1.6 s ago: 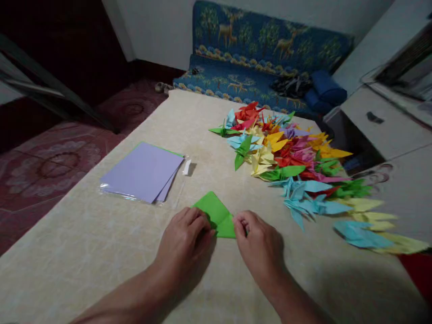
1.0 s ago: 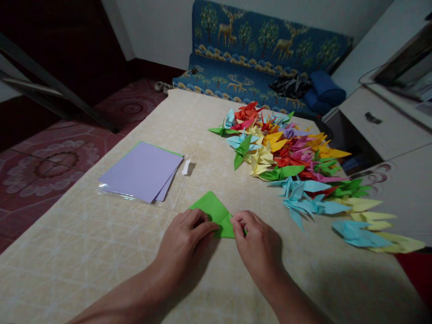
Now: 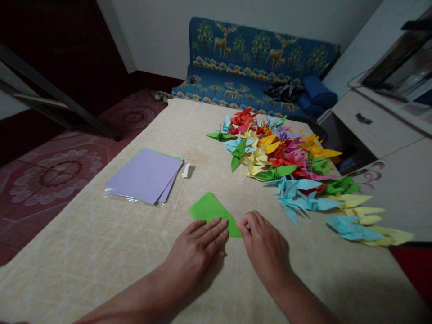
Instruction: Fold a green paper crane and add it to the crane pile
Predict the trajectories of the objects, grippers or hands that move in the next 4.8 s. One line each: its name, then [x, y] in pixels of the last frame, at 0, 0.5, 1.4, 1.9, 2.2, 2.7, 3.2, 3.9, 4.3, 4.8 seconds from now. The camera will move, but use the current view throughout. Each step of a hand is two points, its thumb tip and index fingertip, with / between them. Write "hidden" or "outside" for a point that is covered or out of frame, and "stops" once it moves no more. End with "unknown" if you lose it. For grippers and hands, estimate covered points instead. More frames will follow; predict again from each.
green origami paper: [213, 214] [209, 212] [212, 212] [220, 242] [221, 276] [248, 238] [238, 250] [230, 240] [228, 236] [227, 236]
left hand: [223, 249]/[232, 234] [220, 254]/[233, 233] [201, 239]/[201, 247] [219, 231]/[201, 243] [213, 242]/[211, 256] [229, 215]/[236, 219] [222, 250]/[228, 250] [212, 277]/[226, 262] [214, 276]/[224, 267] [215, 274]/[226, 263]
right hand: [240, 224]/[243, 227] [229, 247]/[225, 223] [236, 230]/[237, 238] [250, 255]/[240, 252] [256, 246]/[233, 240] [258, 251]/[261, 232] [263, 268]/[251, 274] [250, 252]/[248, 256] [242, 233]/[242, 236] [240, 229]/[241, 234]

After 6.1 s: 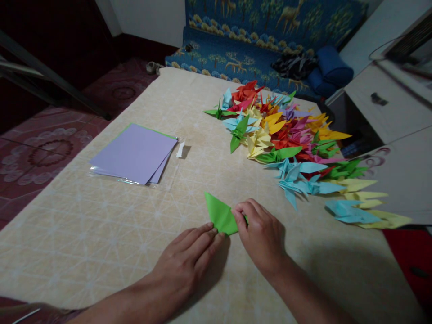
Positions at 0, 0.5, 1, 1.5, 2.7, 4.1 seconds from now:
green origami paper: [223, 215] [222, 212] [226, 214] [222, 213] [227, 221] [239, 184]
left hand: [213, 257]/[223, 239] [221, 245]/[227, 239] [219, 248]/[233, 233] [223, 250]/[233, 234] [206, 261]/[222, 247] [231, 194]/[226, 197]
right hand: [237, 210]/[238, 216] [236, 210]/[237, 215] [251, 212]/[251, 213] [233, 235]/[234, 214] [235, 226]/[234, 218] [245, 193]/[245, 193]

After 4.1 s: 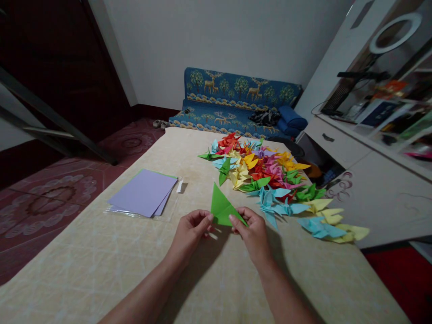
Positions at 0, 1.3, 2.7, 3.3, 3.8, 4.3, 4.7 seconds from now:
green origami paper: [224, 209] [222, 241] [217, 233] [217, 233] [213, 237] [213, 237] [209, 234]
left hand: [218, 216]/[215, 221] [221, 221]/[214, 238] [217, 215]/[214, 234] [214, 214]/[212, 232] [210, 214]/[205, 232] stops
right hand: [229, 215]/[231, 216] [235, 216]/[235, 222] [228, 225]/[224, 227] [226, 229]/[222, 227] [223, 229]/[220, 243] [222, 229]/[223, 244] [221, 225]/[219, 234]

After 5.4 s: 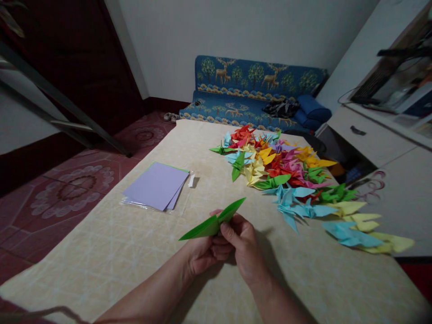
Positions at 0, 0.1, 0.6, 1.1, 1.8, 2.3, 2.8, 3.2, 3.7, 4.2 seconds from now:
green origami paper: [213, 223] [214, 223] [213, 232] [237, 220] [235, 225] [233, 226] [215, 237] [223, 235] [229, 239] [234, 236]
left hand: [227, 210]/[217, 234] [226, 209]/[217, 236] [234, 217]/[228, 237] [221, 213]/[231, 227] [227, 230]/[234, 224] [228, 229]/[231, 225] [217, 228]/[215, 229] [213, 229]/[214, 222] [218, 229]/[222, 206] [215, 248]/[235, 239]
right hand: [220, 223]/[217, 218] [222, 220]/[218, 218] [217, 226]/[215, 220] [240, 217]/[236, 218] [239, 219]/[235, 223] [236, 222]/[232, 227] [220, 236]/[220, 221] [225, 233]/[223, 215] [235, 229]/[238, 236] [241, 227]/[242, 232]

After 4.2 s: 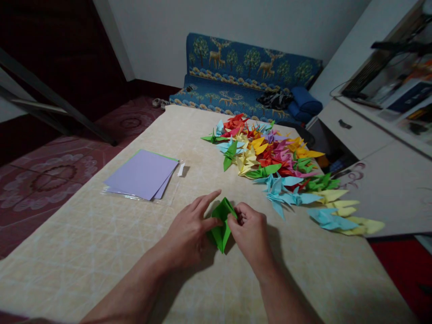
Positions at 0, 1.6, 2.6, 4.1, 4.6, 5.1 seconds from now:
green origami paper: [223, 223] [225, 217] [217, 212] [221, 224] [221, 230] [228, 226]
left hand: [205, 236]/[224, 227] [210, 226]/[220, 227] [213, 221]/[209, 230] [217, 215]/[215, 222] [215, 213]/[216, 193] [227, 241]/[226, 235]
right hand: [231, 215]/[232, 219] [231, 214]/[231, 215] [219, 224]/[214, 220] [225, 214]/[233, 199] [222, 215]/[229, 226] [229, 212]/[235, 222]

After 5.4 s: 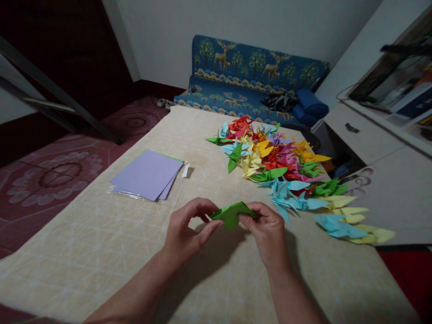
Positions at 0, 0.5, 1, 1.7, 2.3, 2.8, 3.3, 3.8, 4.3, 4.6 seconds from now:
green origami paper: [232, 215] [234, 219] [228, 219] [235, 224] [236, 223] [238, 219] [224, 220] [224, 231] stops
left hand: [222, 222]/[217, 211] [216, 223]/[220, 224] [217, 221]/[214, 227] [222, 228]/[221, 227] [227, 230]/[228, 232] [235, 235]/[228, 221] [207, 211]/[209, 214] [216, 214]/[215, 220] [220, 214]/[216, 221] [216, 210]/[214, 217]
right hand: [239, 214]/[241, 212] [242, 217]/[246, 216] [237, 219]/[240, 220] [241, 214]/[244, 216] [239, 212]/[244, 214] [247, 211]/[251, 211] [237, 224]/[236, 214] [234, 222]/[231, 221] [228, 220]/[226, 222] [231, 218]/[228, 224]

